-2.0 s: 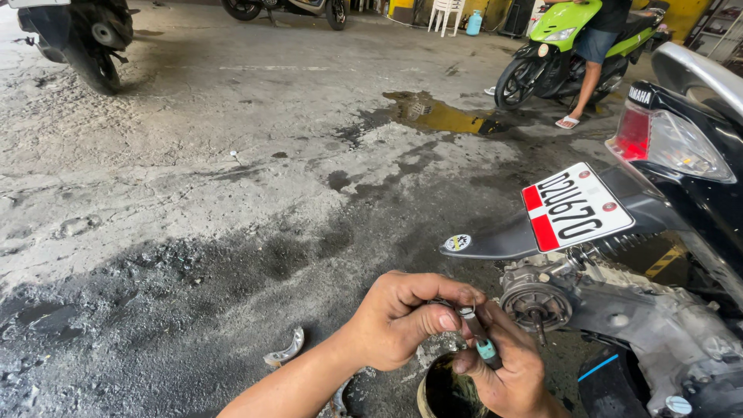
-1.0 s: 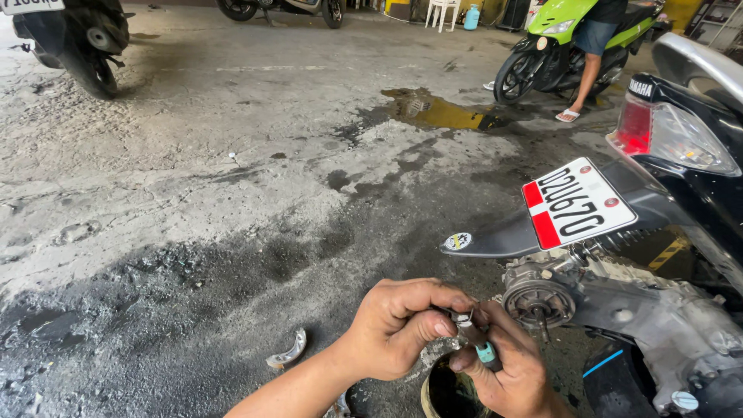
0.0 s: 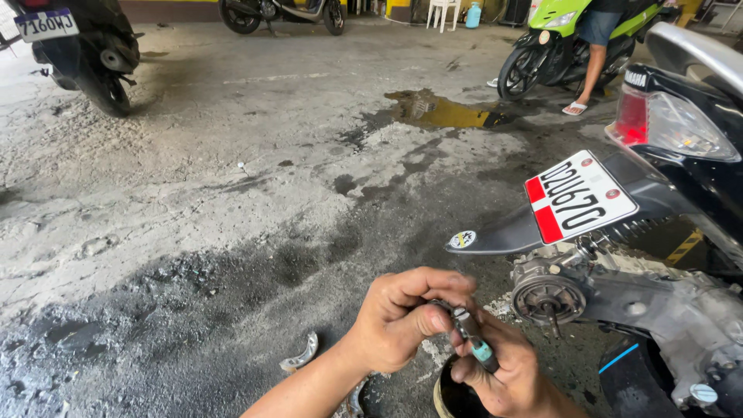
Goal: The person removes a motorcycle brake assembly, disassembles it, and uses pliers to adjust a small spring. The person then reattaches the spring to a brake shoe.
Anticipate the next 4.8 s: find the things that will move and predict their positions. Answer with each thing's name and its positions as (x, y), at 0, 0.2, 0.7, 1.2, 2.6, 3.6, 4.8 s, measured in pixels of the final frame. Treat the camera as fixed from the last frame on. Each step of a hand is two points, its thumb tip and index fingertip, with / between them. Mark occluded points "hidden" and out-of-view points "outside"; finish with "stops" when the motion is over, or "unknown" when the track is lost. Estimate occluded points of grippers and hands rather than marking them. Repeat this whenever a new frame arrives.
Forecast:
pliers with teal and black handles: (478, 344) (490, 332) (486, 340) (488, 343) (473, 369) (481, 350) (482, 341)
small metal spring: (447, 307) (467, 302) (461, 315) (464, 317) (433, 324) (453, 319) hidden
left hand: (449, 318)/(467, 288) (464, 313)/(456, 300) (456, 325)/(445, 312) (458, 324)/(445, 312) (445, 331)/(460, 298) (455, 331)/(468, 300) (461, 323)/(451, 286)
right hand: (452, 362)/(458, 344) (461, 346)/(462, 318) (459, 355)/(457, 326) (461, 358)/(465, 345) (453, 402)/(452, 381) (456, 369)/(458, 342) (456, 351)/(462, 339)

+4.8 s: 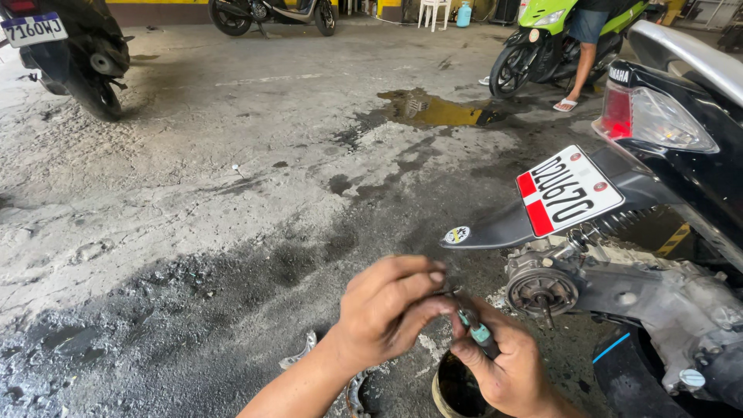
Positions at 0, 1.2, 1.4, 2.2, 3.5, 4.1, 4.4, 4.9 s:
pliers with teal and black handles: (477, 331) (487, 323) (483, 322) (477, 318) (471, 322) (537, 363) (546, 364) (531, 359)
small metal spring: hidden (455, 291) (453, 291) (445, 285) (431, 290) (482, 333) (488, 330) (485, 321)
left hand: (456, 311)/(446, 276) (451, 294)/(444, 284) (449, 296)/(443, 285) (438, 289)/(434, 280) (428, 300)/(422, 284) (481, 340)/(478, 329) (485, 339)/(483, 327) (484, 330)/(483, 321)
right hand: (453, 342)/(458, 330) (462, 333)/(474, 316) (458, 337)/(470, 318) (454, 332)/(462, 310) (449, 340)/(467, 324) (525, 386)/(537, 356) (539, 392)/(550, 362) (510, 379)/(509, 344)

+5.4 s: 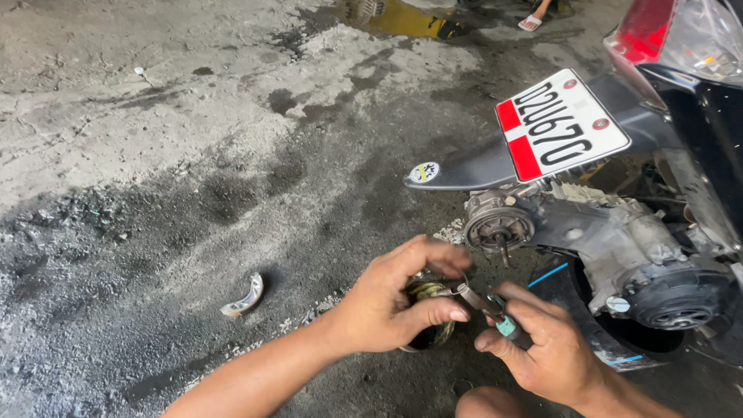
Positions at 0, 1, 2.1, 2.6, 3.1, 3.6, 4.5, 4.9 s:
pliers with teal and black handles: (498, 317) (496, 330) (456, 301) (472, 290) (459, 258) (435, 275) (438, 270) (439, 268)
small metal spring: (448, 289) hidden (414, 278) (414, 252) (406, 222) (407, 227) stops
left hand: (458, 314)/(459, 267) (442, 319)/(464, 296) (396, 300)/(409, 235) (413, 264)/(414, 249) (406, 236)/(403, 219) (402, 238)/(391, 230) (406, 233)/(405, 239) (402, 230)/(400, 242)
right hand: (477, 339)/(490, 315) (482, 365)/(502, 344) (439, 319)/(443, 294) (460, 320)/(448, 312) (455, 277)/(431, 282) (423, 294)/(420, 295) (425, 293)/(424, 287) (424, 287)/(423, 286)

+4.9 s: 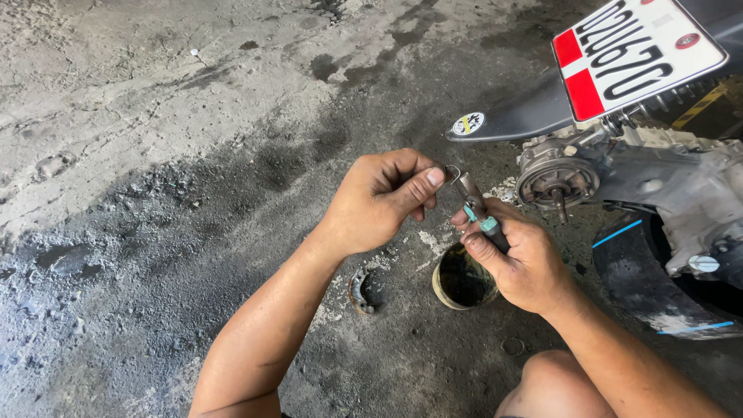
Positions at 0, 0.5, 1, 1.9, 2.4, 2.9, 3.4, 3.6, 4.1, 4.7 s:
pliers with teal and black handles: (482, 217) (480, 216) (498, 196) (477, 213) (466, 190) (459, 198) (465, 200) (465, 203) (458, 214) (465, 215)
small metal spring: (448, 173) (444, 171) (438, 176) (420, 173) (411, 172) (416, 168) (422, 179) (426, 182) (425, 178) (413, 180)
left hand: (439, 176)/(438, 189) (440, 180)/(435, 172) (433, 168)/(425, 197) (444, 187)/(424, 179) (409, 182)/(398, 188) (416, 166)/(397, 192) (414, 176)/(414, 207) (420, 179)/(416, 210) (428, 180)/(426, 210) (412, 191)/(414, 200)
right hand: (466, 235)/(466, 236) (462, 238)/(470, 232) (480, 216)/(495, 194) (453, 234)/(472, 226) (463, 215)/(469, 187) (445, 220)/(466, 205) (453, 216)/(472, 206) (449, 221)/(469, 209) (443, 236)/(455, 228) (460, 236)/(452, 240)

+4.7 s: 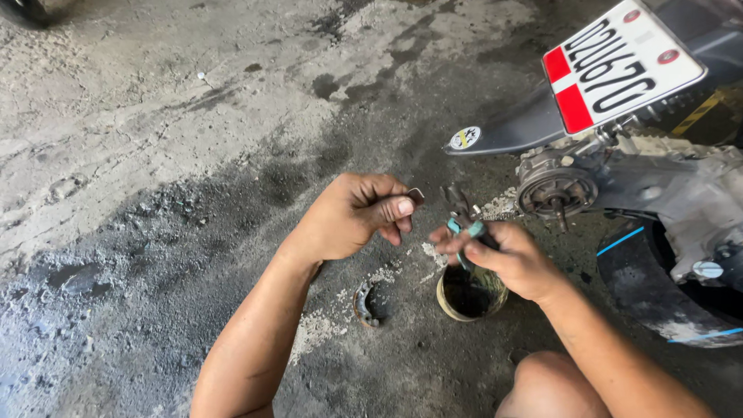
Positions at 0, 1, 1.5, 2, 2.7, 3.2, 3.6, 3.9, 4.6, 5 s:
pliers with teal and black handles: (464, 226) (474, 249) (472, 256) (474, 255) (469, 260) (475, 262) (474, 262) (477, 264) (473, 258) (479, 247)
small metal spring: (412, 194) (444, 213) (435, 217) (440, 222) (437, 228) (442, 228) (437, 230) (439, 234) (435, 221) (433, 214)
left hand: (411, 204)/(413, 213) (444, 223)/(448, 214) (466, 230)/(438, 230) (465, 238)/(439, 237) (436, 240)/(449, 225) (445, 239)/(461, 233) (441, 243)/(455, 234) (458, 252)/(455, 229) (467, 236)/(430, 235) (433, 222)/(432, 212)
right hand: (460, 247)/(452, 252) (489, 272)/(491, 289) (466, 278)/(459, 282) (461, 277)/(461, 269) (470, 291)/(467, 294) (475, 289)/(457, 284) (474, 291)/(459, 285) (471, 292)/(469, 288) (454, 277)/(463, 269) (465, 269)/(467, 260)

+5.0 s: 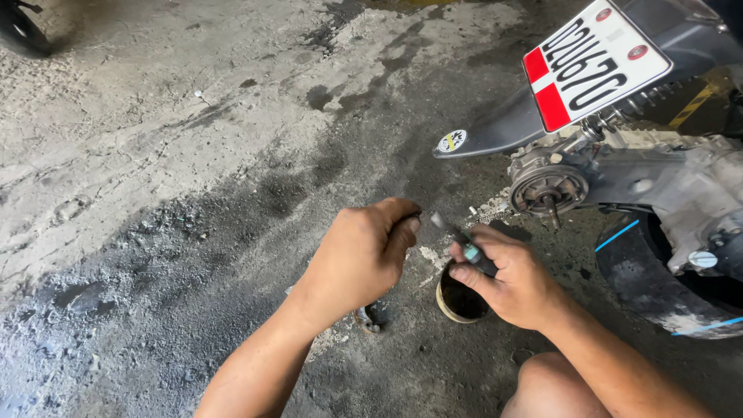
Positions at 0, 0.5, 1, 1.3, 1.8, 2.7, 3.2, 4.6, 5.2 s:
pliers with teal and black handles: (467, 247) (473, 257) (478, 258) (465, 260) (458, 265) (468, 250) (469, 242) (434, 324) (428, 333)
small metal spring: (416, 217) (435, 222) hidden hidden hidden (417, 218) (416, 228) hidden hidden
left hand: (416, 224)/(415, 215) (429, 227)/(437, 233) (453, 239)/(450, 225) (455, 235)/(429, 243) (439, 241)/(421, 245) (416, 227)/(421, 230) (421, 238)/(425, 230) (410, 330)/(408, 329) (407, 333)/(411, 326)
right hand: (454, 270)/(456, 261) (463, 285)/(467, 286) (468, 281)/(467, 284) (454, 282)/(459, 282) (450, 281)/(458, 271) (461, 274)/(452, 264) (466, 264)/(456, 263) (436, 334)/(438, 339) (429, 336)/(434, 340)

